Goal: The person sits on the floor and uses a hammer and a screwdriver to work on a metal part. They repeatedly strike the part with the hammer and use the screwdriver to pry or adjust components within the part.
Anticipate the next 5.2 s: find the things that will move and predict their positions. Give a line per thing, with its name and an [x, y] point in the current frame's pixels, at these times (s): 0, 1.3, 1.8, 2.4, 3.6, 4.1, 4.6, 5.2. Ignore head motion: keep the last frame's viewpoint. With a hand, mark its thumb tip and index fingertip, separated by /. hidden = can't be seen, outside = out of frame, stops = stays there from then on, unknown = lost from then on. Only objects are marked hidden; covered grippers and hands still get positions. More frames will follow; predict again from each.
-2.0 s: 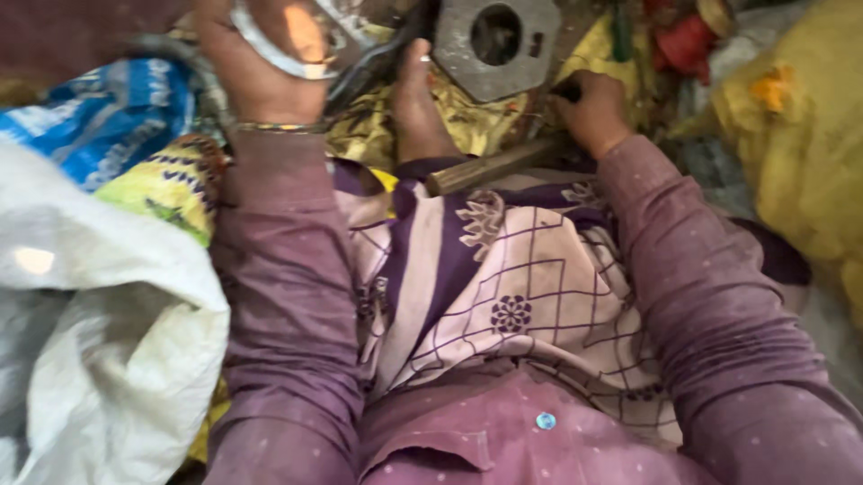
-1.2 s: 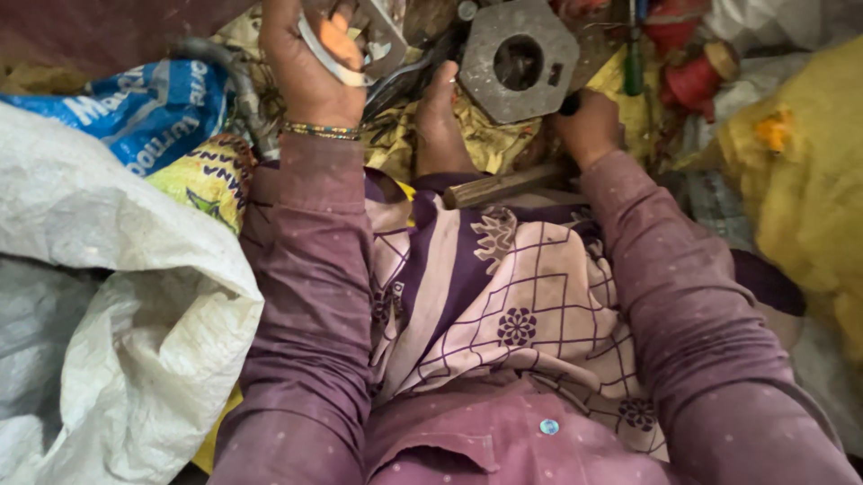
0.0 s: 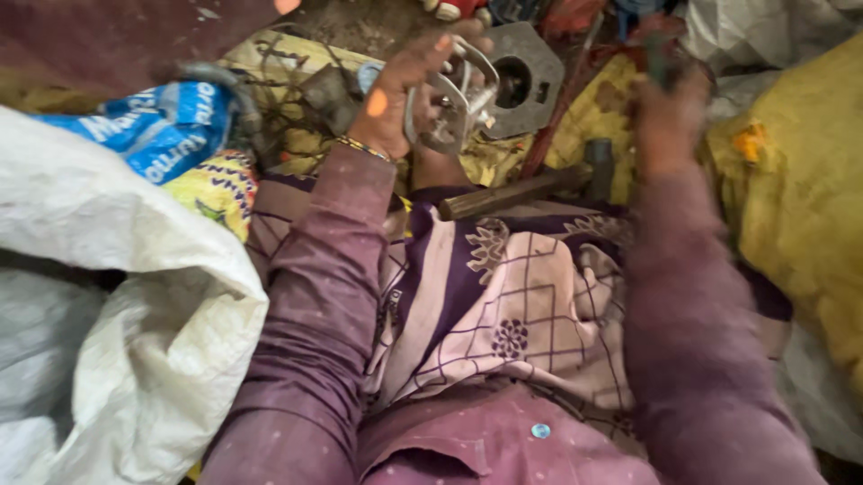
silver metal motor bracket: [452, 94] [468, 106] [468, 107] [466, 113] [472, 118] [473, 118] [474, 125] [470, 165]
green-handled screwdriver: [655, 47] [545, 171] [551, 172] [552, 176] [543, 184] [539, 186] [542, 189] [601, 154]
left hand: [443, 46]/[475, 24] [470, 49]/[500, 46] [473, 48]/[505, 47] [482, 64]/[504, 57] [496, 91]/[507, 75] [487, 86]/[508, 74] [489, 96]/[501, 77] [514, 154]/[513, 124]
right hand: [630, 82]/[656, 60] [590, 208]/[563, 194] [594, 209]/[567, 193] [592, 209]/[567, 195] [560, 222]/[554, 192] [568, 218]/[542, 196] [559, 224]/[555, 192] [602, 201]/[610, 167]

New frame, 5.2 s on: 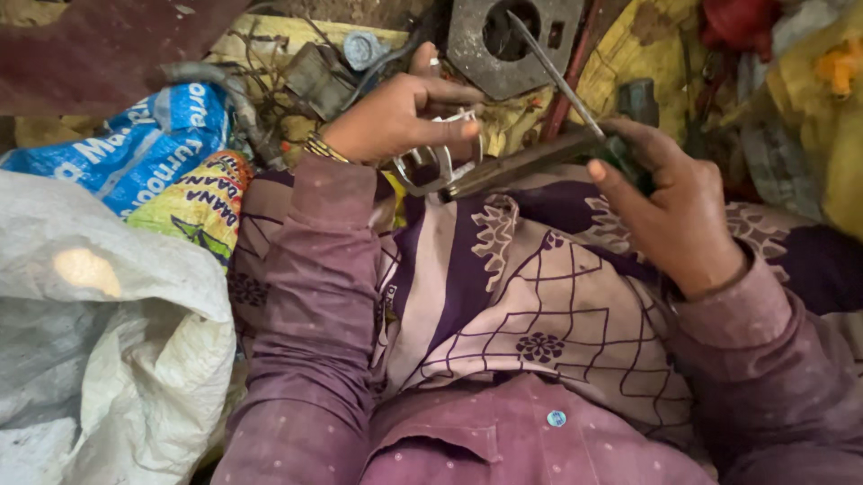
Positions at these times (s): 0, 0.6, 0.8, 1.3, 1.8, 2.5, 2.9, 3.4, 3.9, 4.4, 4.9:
silver metal motor bracket: [440, 148] [417, 110] [422, 113] [430, 108] [439, 84] [463, 81] [458, 86] stops
green-handled screwdriver: [588, 119] [568, 197] [545, 206] [533, 204] [533, 192] [551, 167] [533, 182] [527, 184] [524, 185] [506, 187] [499, 187]
left hand: [479, 132]/[487, 95] [401, 39]/[398, 73] [407, 44]/[411, 71] [427, 46]/[431, 50] [411, 17]/[429, 45] [457, 40]/[459, 36] [455, 40]/[446, 37] [460, 44]/[451, 47] [458, 47]/[453, 50] stops
right hand: [592, 173]/[603, 131] [595, 239]/[579, 186] [569, 238]/[554, 193] [555, 235]/[542, 192] [560, 225]/[544, 175] [576, 203]/[569, 165] [559, 211]/[546, 173] [556, 212]/[544, 177] [550, 210]/[532, 181] [524, 213]/[513, 178] [539, 225]/[512, 190]

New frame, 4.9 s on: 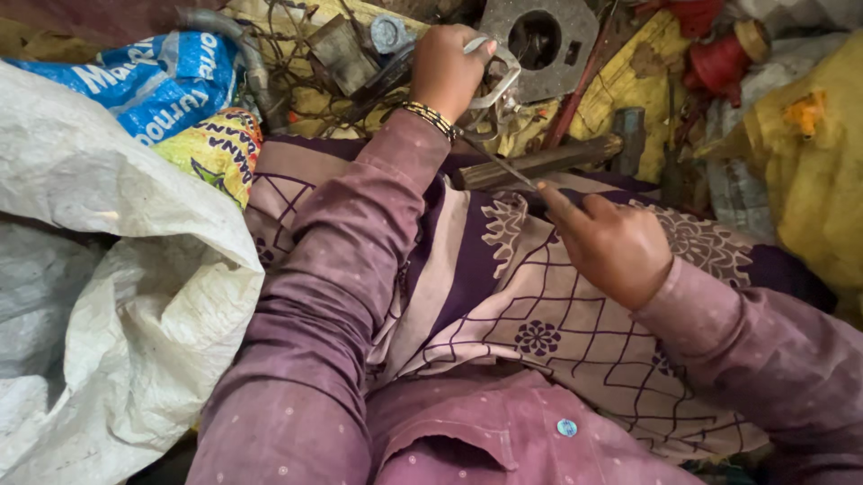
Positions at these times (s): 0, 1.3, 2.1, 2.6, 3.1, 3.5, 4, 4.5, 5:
silver metal motor bracket: [491, 81] [497, 84] [492, 81] [491, 82] [489, 85] [524, 39] [526, 52] outside outside
green-handled screwdriver: [531, 185] [548, 192] [550, 180] [546, 176] [574, 184] [714, 94] [731, 84] [709, 99] [666, 119]
left hand: [496, 41]/[487, 41] [496, 46]/[490, 46] [495, 45]/[486, 43] [491, 44]/[482, 41] [496, 47]/[488, 41] outside [501, 13]/outside outside outside
right hand: [565, 226]/[545, 189] [564, 214]/[552, 182] [562, 209]/[554, 173] [571, 210]/[547, 170] [588, 211]/[583, 167] [711, 133]/[722, 107] [718, 122]/[760, 90] [708, 132]/[761, 85] [604, 161]/[630, 142]

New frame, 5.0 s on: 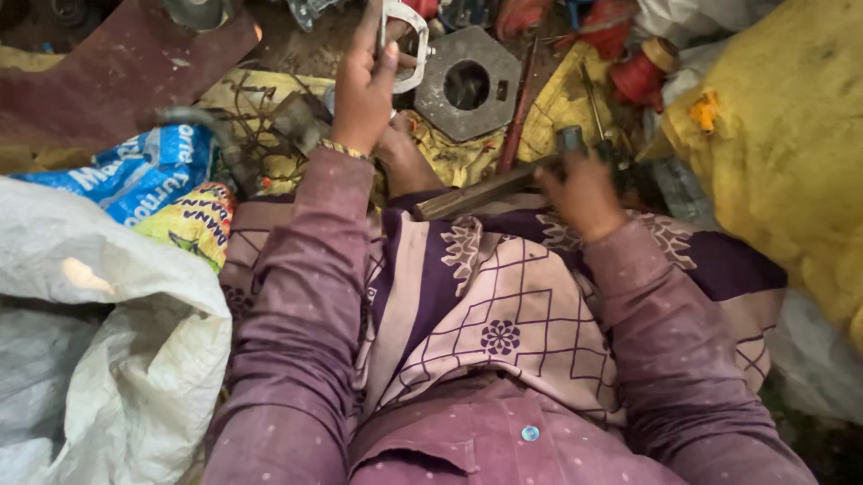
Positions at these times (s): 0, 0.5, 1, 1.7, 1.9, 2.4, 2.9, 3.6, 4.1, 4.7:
silver metal motor bracket: [402, 47] [398, 63] [253, 96] hidden outside [435, 405] [415, 295] [438, 295] [434, 318] [400, 105]
wooden-handled hammer: [504, 183] [503, 189] [527, 160] [628, 32] [633, 119] [570, 210] [593, 211] [581, 202] [565, 222] [565, 226]
left hand: [396, 48]/outside [401, 56]/[389, 14] [237, 111]/[191, 58] unknown
right hand: [540, 172]/[560, 152] [507, 169]/[522, 158] [534, 146]/[532, 138] outside [698, 106]/[668, 90] [587, 212]/[574, 201] [613, 201]/[579, 193] [608, 197]/[579, 193] [589, 221]/[570, 214] [582, 210]/[563, 212]

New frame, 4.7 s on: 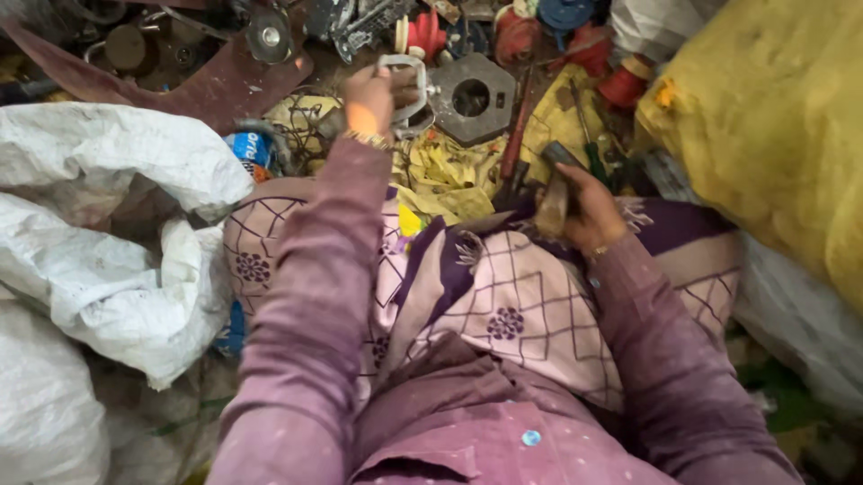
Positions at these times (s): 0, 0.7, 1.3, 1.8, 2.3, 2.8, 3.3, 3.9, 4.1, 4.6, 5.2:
silver metal motor bracket: [403, 93] [410, 89] [413, 83] [417, 78] [415, 73] [414, 79] [420, 81] stops
wooden-handled hammer: [556, 193] [560, 155] [507, 75] [491, 65] [481, 83] [473, 99] [455, 105] [485, 108] [521, 52] [465, 68] [488, 45]
left hand: [384, 69]/[400, 67] [397, 73]/[394, 84] [401, 55]/[398, 76] [409, 50]/[403, 69] [395, 45]/[408, 42] [394, 47]/[407, 47] [400, 49]/[396, 45] [400, 49]/[406, 55] stops
right hand: [561, 166]/[548, 174] [545, 171]/[566, 145] [492, 119]/[523, 45] [488, 121]/[512, 51] [479, 122]/[502, 72] [472, 137]/[492, 92] [460, 142]/[468, 90] [482, 128]/[495, 105] [510, 81]/[547, 34] [465, 113]/[480, 59] [483, 99]/[511, 40]

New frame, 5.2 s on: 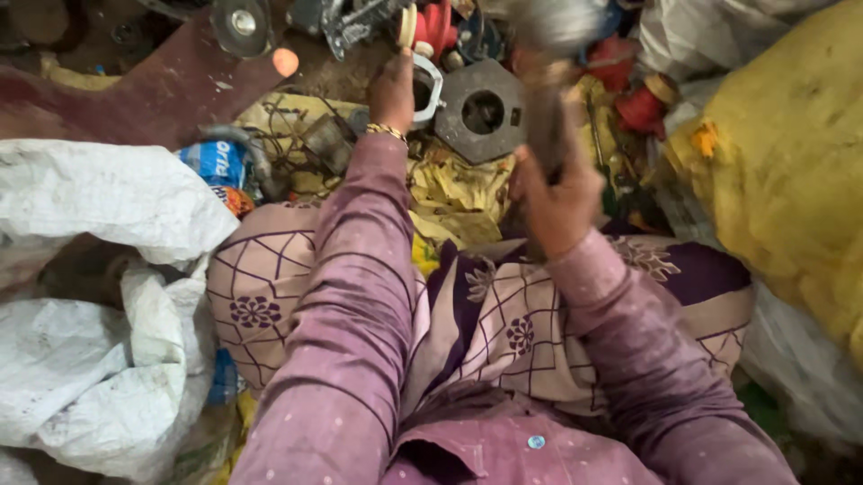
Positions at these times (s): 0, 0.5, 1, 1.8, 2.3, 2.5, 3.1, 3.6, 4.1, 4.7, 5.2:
silver metal motor bracket: [423, 92] [424, 90] [418, 89] [424, 94] [421, 78] [415, 70] [494, 185] [493, 185] [485, 181] stops
wooden-handled hammer: [546, 108] [516, 136] [489, 155] [559, 103] [479, 168] [493, 230] [512, 270] stops
left hand: [408, 57]/[411, 60] [406, 54]/[414, 59] [401, 52]/[407, 64] [408, 51]/[412, 61] [424, 67]/[407, 51] [406, 28]/[392, 4] [496, 166]/[492, 119] [498, 171]/[495, 124] [494, 167]/[488, 124] [494, 168]/[487, 125] [501, 172]/[488, 125]
right hand: [523, 156]/[571, 101] [502, 165]/[534, 127] [483, 191]/[503, 142] [535, 152]/[585, 101] [485, 217]/[496, 154] [487, 268]/[498, 204] [525, 196]/[519, 194] [519, 210]/[521, 192] [528, 199]/[525, 188] [519, 204]/[518, 188] [517, 196]/[503, 204]

